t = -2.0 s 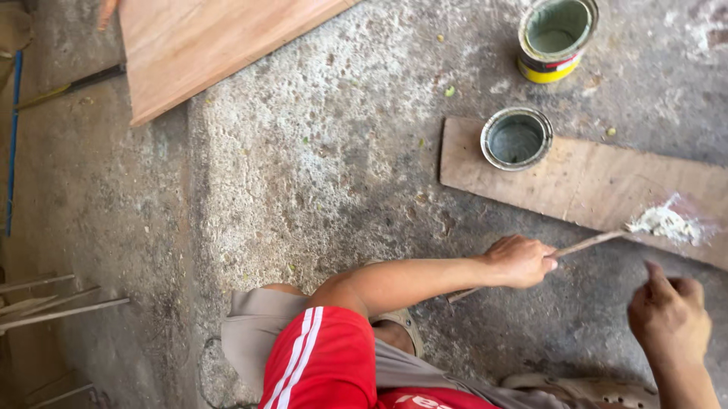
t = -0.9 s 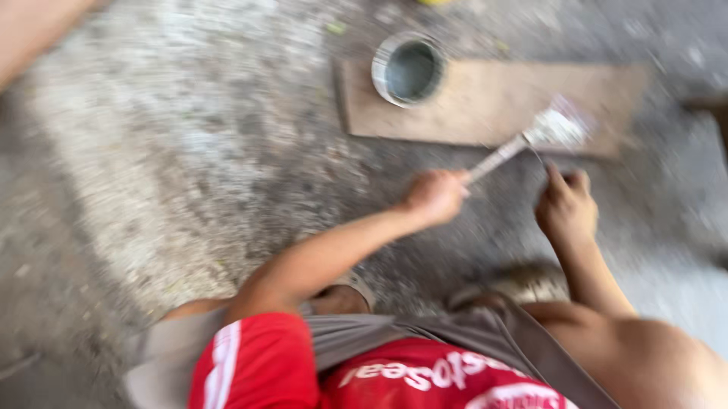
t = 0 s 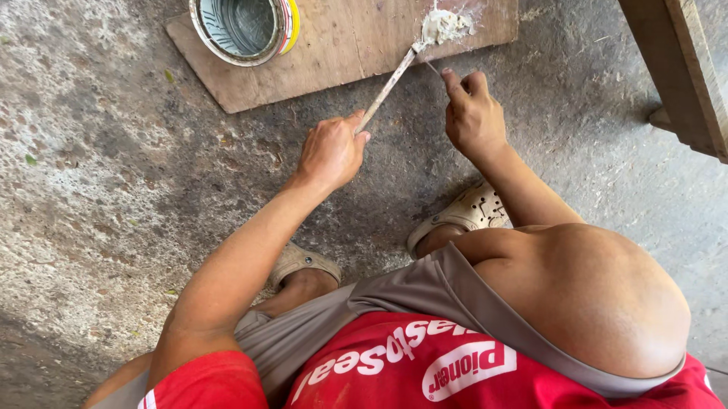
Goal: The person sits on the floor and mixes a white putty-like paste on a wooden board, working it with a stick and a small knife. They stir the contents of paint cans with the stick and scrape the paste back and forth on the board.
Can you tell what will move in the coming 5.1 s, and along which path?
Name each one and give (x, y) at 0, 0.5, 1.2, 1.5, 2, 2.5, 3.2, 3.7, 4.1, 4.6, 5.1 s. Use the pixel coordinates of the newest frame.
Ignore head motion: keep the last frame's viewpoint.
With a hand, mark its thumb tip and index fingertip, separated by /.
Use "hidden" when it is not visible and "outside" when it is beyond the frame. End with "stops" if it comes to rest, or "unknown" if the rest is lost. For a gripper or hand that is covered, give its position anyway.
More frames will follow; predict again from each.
long wooden stick: (369, 115) (367, 117) (370, 115) (372, 113) (373, 111) (369, 111) (374, 108) (368, 111) (366, 106) (356, 112) (355, 107)
small metal knife: (439, 74) (443, 69) (443, 77) (438, 70) (443, 70) (476, 73) (480, 63) (434, 72) (440, 70) (442, 76) (443, 79)
left hand: (365, 136)/(360, 112) (366, 140)/(359, 115) (363, 133)/(362, 113) (362, 135)/(361, 118) (364, 135)/(362, 113) (361, 134)/(354, 113) (366, 124)/(366, 109) (359, 127)/(361, 120) (353, 125)/(357, 109) (345, 127)/(348, 114) (341, 124)/(344, 107)
right hand: (453, 103)/(442, 75) (461, 95)/(452, 67) (459, 104)/(449, 78) (456, 98)/(444, 71) (463, 93)/(451, 68) (487, 93)/(485, 76) (501, 98)/(496, 59) (452, 92)/(442, 66) (457, 88)/(443, 67) (459, 91)/(450, 72) (459, 88)/(447, 74)

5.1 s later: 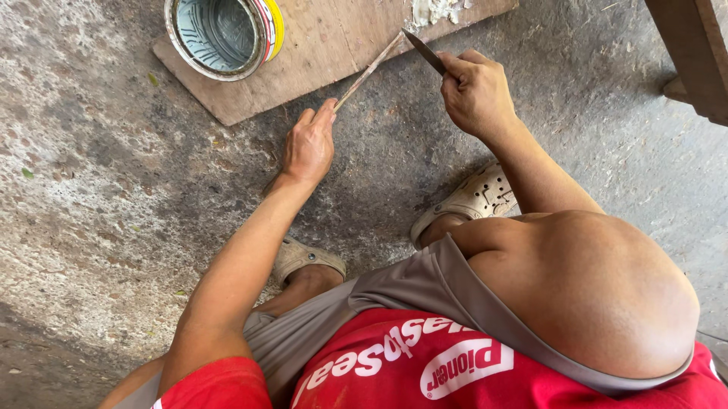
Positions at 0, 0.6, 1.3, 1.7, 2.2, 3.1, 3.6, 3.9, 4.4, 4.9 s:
long wooden stick: (346, 97) (342, 97) (343, 98) (345, 97) (346, 95) (344, 94) (365, 101) (358, 100) stops
small metal knife: (435, 61) (426, 65) (482, 52) (491, 33) (492, 34) (506, 26) (483, 48) (472, 42) (427, 52) (456, 49)
left hand: (332, 116)/(334, 98) (331, 113)/(332, 99) (332, 113)/(334, 102) (333, 115)/(337, 102) (334, 112)/(336, 99) (332, 111)/(335, 102) (355, 117)/(356, 121) (346, 109)/(351, 127) (348, 105)/(352, 126) (342, 108)/(343, 127)
right hand: (452, 70)/(439, 55) (452, 88)/(442, 62) (489, 73)/(481, 48) (503, 48)/(496, 19) (504, 46)/(499, 21) (520, 53)/(504, 35) (489, 69)/(483, 48) (498, 77)/(482, 40) (443, 79)/(434, 52) (473, 67)/(463, 48)

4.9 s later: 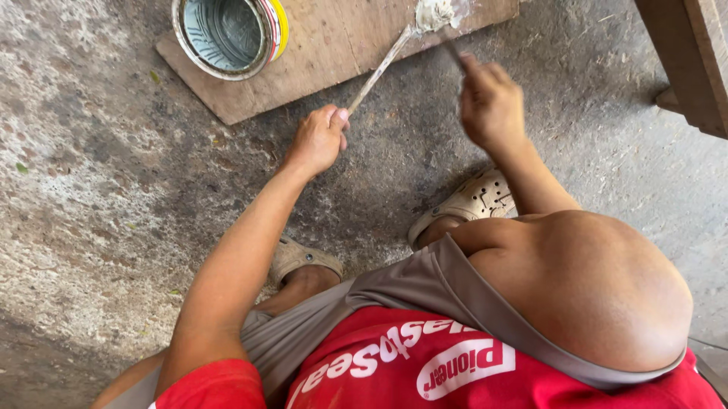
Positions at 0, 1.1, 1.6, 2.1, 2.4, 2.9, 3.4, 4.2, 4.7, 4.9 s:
small metal knife: (457, 56) (430, 89) (424, 75) (438, 84) (416, 77) (431, 85) (426, 73) (443, 70) (425, 76) (436, 79)
left hand: (344, 110)/(343, 130) (348, 115)/(346, 123) (343, 118)/(341, 126) (348, 117)/(346, 124) (352, 117)/(349, 125) (353, 118)/(349, 120) (354, 116)/(349, 122) (343, 113)/(343, 109) (346, 109)/(342, 112) (340, 110)/(332, 109)
right hand: (474, 74)/(464, 55) (436, 104)/(438, 83) (431, 94)/(433, 69) (443, 100)/(441, 67) (432, 85)/(425, 63) (444, 96)/(441, 85) (437, 90)/(434, 69) (460, 83)/(453, 64) (445, 93)/(429, 80) (451, 91)/(438, 76)

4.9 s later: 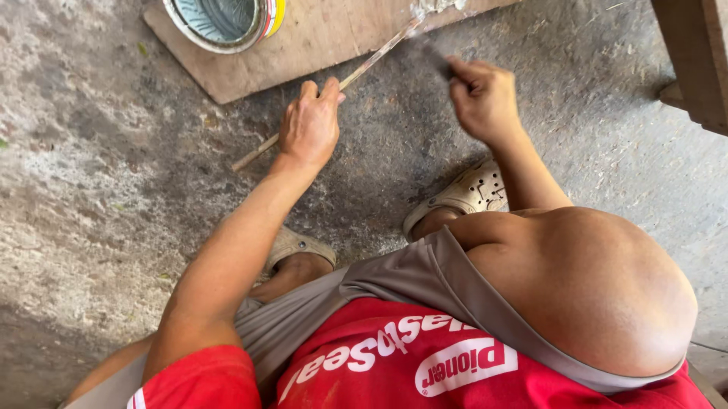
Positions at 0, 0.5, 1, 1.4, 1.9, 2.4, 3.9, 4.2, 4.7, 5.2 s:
long wooden stick: (347, 82) (353, 84) (350, 83) (346, 71) (344, 73) (348, 74) (409, 46) outside outside outside
small metal knife: (441, 65) (430, 58) (436, 55) (490, 45) (459, 47) (478, 32) (480, 42) (473, 48) (473, 48) hidden
open paint can with blue-gray interior: (223, 17) (223, 17) (223, 17) (223, 17) (223, 17) (223, 17) (223, 17) (223, 17) outside outside
left hand: (340, 93)/(332, 92) (346, 96)/(343, 97) (341, 94)/(344, 104) (335, 84)/(336, 93) (334, 81)/(330, 91) (335, 84)/(335, 95) (410, 64)/(412, 54) outside (275, 35)/outside (300, 41)/outside
right hand: (456, 78)/(443, 61) (449, 71)/(441, 52) (449, 70)/(439, 49) (498, 64)/(489, 45) (472, 71)/(468, 46) (490, 50)/(482, 33) (458, 67)/(471, 30) (482, 27)/(472, 18) outside outside

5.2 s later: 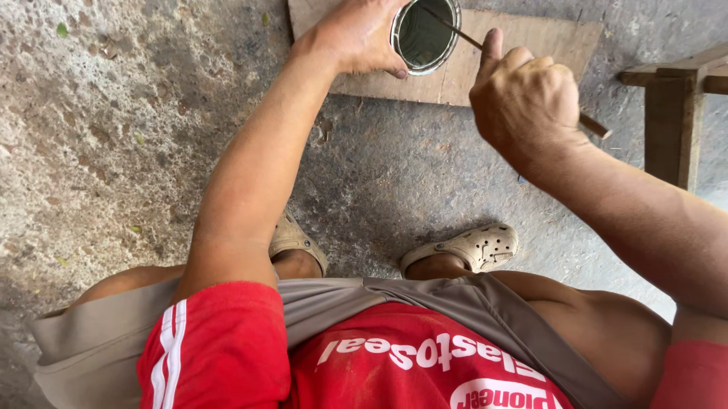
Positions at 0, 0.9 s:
long wooden stick: (500, 59) (501, 80)
open paint can with blue-gray interior: (423, 34) (426, 54)
left hand: (405, 83)/outside (422, 94)/(448, 30)
right hand: (504, 65)/(501, 23) (497, 77)/(514, 105)

